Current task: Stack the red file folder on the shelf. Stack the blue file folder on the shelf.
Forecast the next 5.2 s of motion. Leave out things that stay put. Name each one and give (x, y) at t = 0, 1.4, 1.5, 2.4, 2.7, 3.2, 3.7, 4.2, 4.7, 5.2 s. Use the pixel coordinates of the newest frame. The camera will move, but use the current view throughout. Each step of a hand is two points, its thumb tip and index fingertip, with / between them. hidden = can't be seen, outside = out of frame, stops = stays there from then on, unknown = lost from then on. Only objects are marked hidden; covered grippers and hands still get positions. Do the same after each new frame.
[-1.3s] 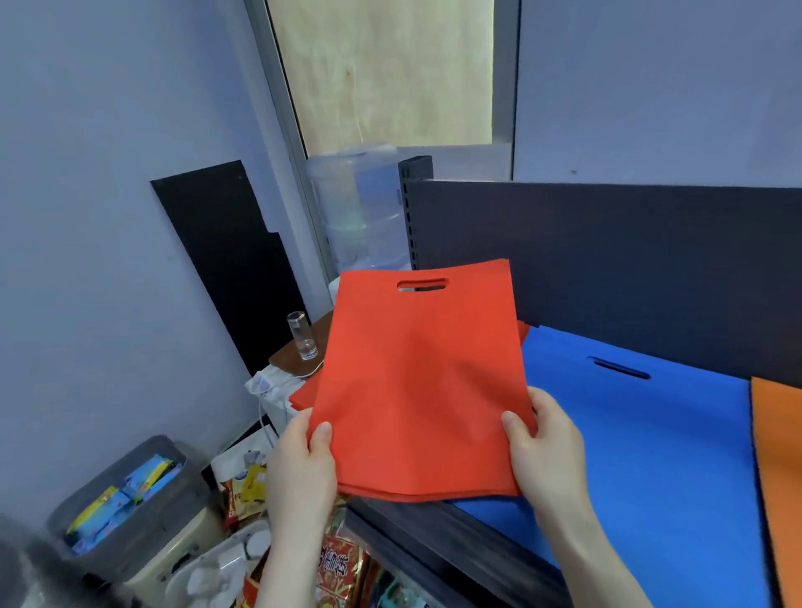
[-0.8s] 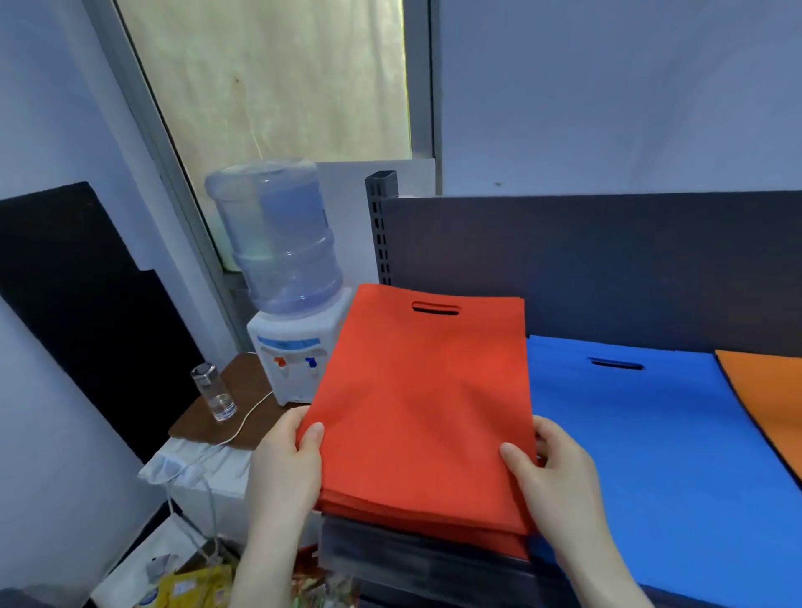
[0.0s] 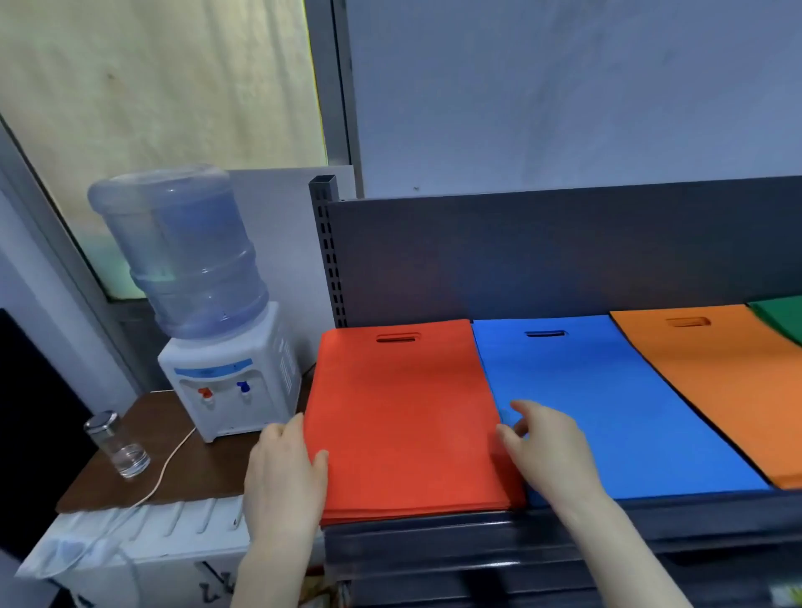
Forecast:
left hand: (325, 438)/(303, 407) outside outside outside outside outside outside outside outside outside
right hand: (501, 422)/(511, 420) outside outside outside outside outside outside outside outside outside

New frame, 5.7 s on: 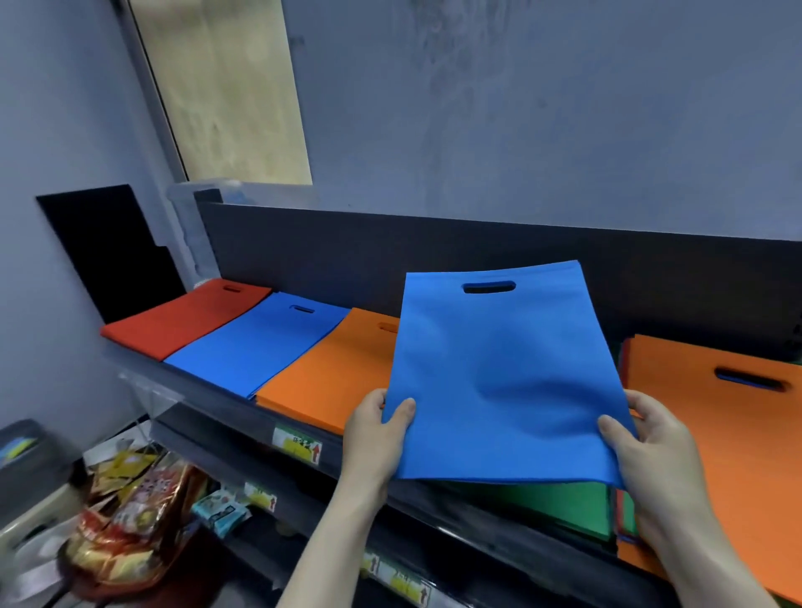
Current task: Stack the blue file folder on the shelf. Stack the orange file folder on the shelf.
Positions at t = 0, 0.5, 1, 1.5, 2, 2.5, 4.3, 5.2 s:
blue non-woven bags with cut-out handle: (505, 374) (262, 382) (210, 360) (228, 324) (230, 319) (230, 332) (240, 335) (240, 335)
left hand: (410, 396)/(415, 397) (174, 397)/(185, 406) (145, 369)/(156, 376) (178, 323)/(185, 329) (195, 317)/(197, 321) (202, 333)/(209, 325) (336, 432)/(358, 374) (629, 464)/(629, 410)
right hand: (598, 414)/(593, 397) (350, 425)/(342, 403) (280, 388)/(275, 369) (278, 361)/(267, 342) (266, 356)/(267, 336) (264, 367)/(263, 350) (376, 499)/(451, 464) unknown

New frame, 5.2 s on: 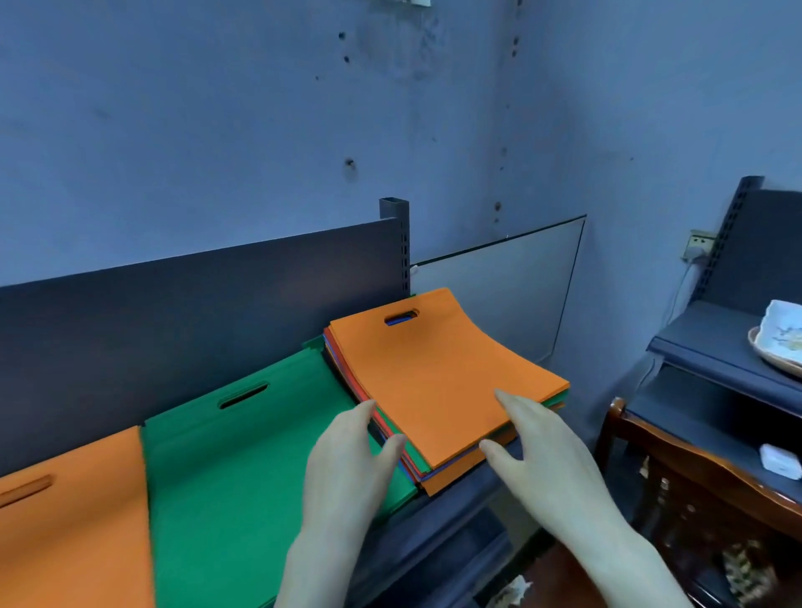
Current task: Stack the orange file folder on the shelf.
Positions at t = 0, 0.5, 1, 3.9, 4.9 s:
orange non-woven bags with cut-out handle: (439, 374) (439, 374) (458, 370) outside outside
left hand: (402, 427)/(374, 387) (395, 373)/(366, 345) (431, 395)/(395, 370) outside outside

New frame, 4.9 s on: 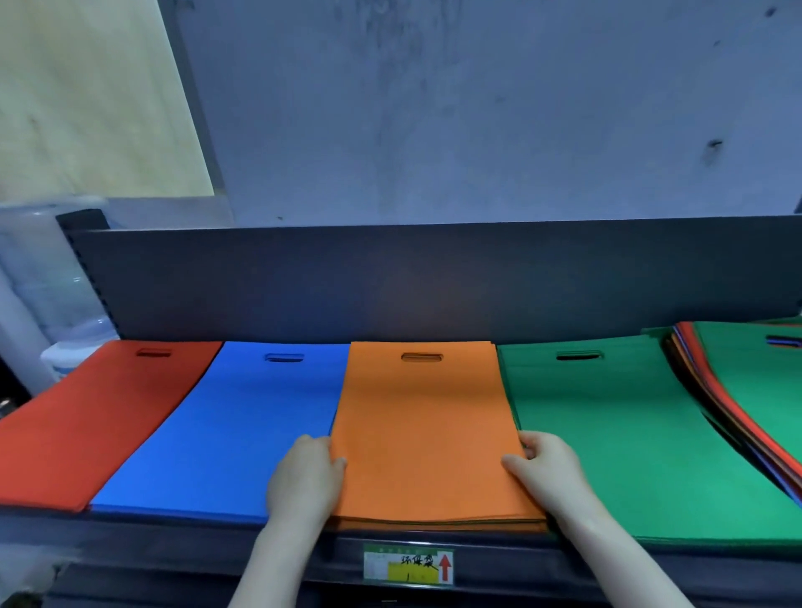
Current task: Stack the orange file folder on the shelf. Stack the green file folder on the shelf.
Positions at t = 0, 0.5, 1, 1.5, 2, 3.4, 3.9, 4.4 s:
green non-woven bags with cut-out handle: (758, 389) (758, 389) (758, 389) (758, 389) outside outside outside outside
left hand: (342, 445)/(334, 452) (366, 433)/(347, 430) (631, 430)/(602, 383) outside/(772, 392) outside/(770, 445) outside/(776, 413) (776, 415)/(762, 398) (710, 423)/(684, 390)
right hand: (508, 462)/(500, 461) (548, 431)/(551, 404) (765, 442)/(764, 397) outside outside outside outside outside

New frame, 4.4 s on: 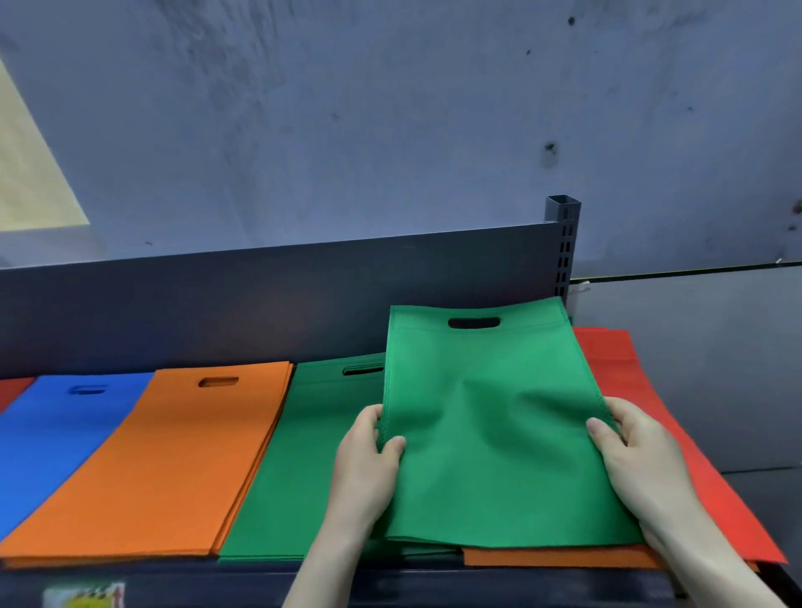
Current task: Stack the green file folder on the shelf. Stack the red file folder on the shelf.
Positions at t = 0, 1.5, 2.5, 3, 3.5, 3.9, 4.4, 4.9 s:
green non-woven bags with cut-out handle: (495, 426) (323, 448) (348, 451) stops
red non-woven bags with cut-out handle: (664, 420) (664, 420) (566, 433) (568, 423) (584, 423) (550, 427) (503, 430) (372, 416)
left hand: (397, 436)/(389, 405) (305, 450)/(311, 425) (480, 453)/(467, 436) (476, 444)/(479, 434) (494, 434)/(487, 416) (447, 431)/(465, 415) (397, 452)/(406, 458) (233, 481)/(254, 480)
right hand: (581, 425)/(568, 408) (384, 456)/(398, 434) (663, 456)/(677, 434) (683, 445)/(681, 437) (697, 436)/(693, 419) (651, 422)/(639, 412) (581, 439)/(571, 418) (440, 439)/(431, 405)

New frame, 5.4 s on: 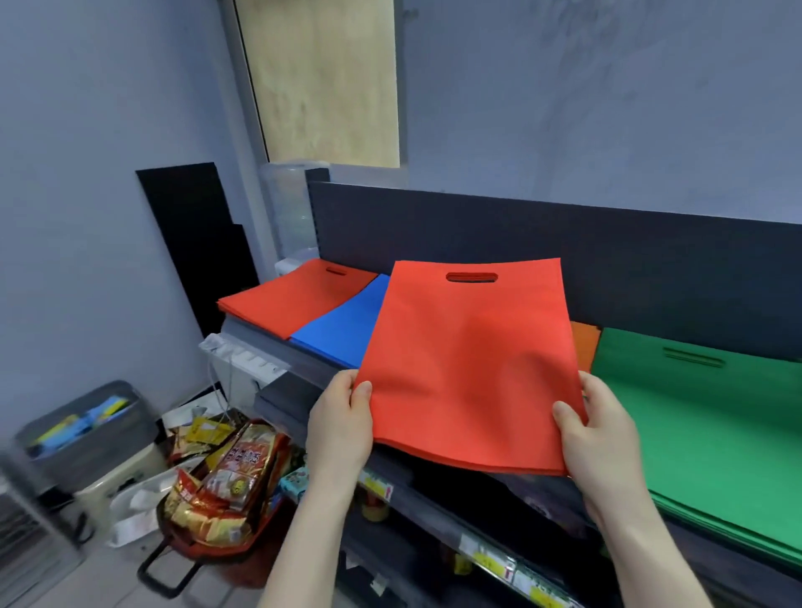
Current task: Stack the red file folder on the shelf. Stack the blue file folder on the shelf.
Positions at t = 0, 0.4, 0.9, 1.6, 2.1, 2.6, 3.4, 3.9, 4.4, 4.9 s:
red non-woven bags with cut-out handle: (470, 364) (338, 363) (286, 310) (302, 291) (312, 303) (313, 308) (323, 301) (323, 301) hidden hidden
left hand: (362, 377)/(373, 378) (230, 382)/(243, 381) (200, 319)/(212, 320) (231, 278)/(241, 280) (247, 280)/(256, 277) (252, 294)/(259, 289) (319, 282)/(334, 259) (410, 341)/(429, 305) (582, 441)/(610, 393) (775, 434)/(783, 384)
right hand: (559, 405)/(559, 373) (401, 379)/(400, 353) (331, 320)/(330, 303) (321, 302)/(328, 289) (307, 308)/(323, 296) (304, 312)/(307, 314) (347, 308)/(378, 284) (465, 396)/(521, 356) (707, 574)/outside outside

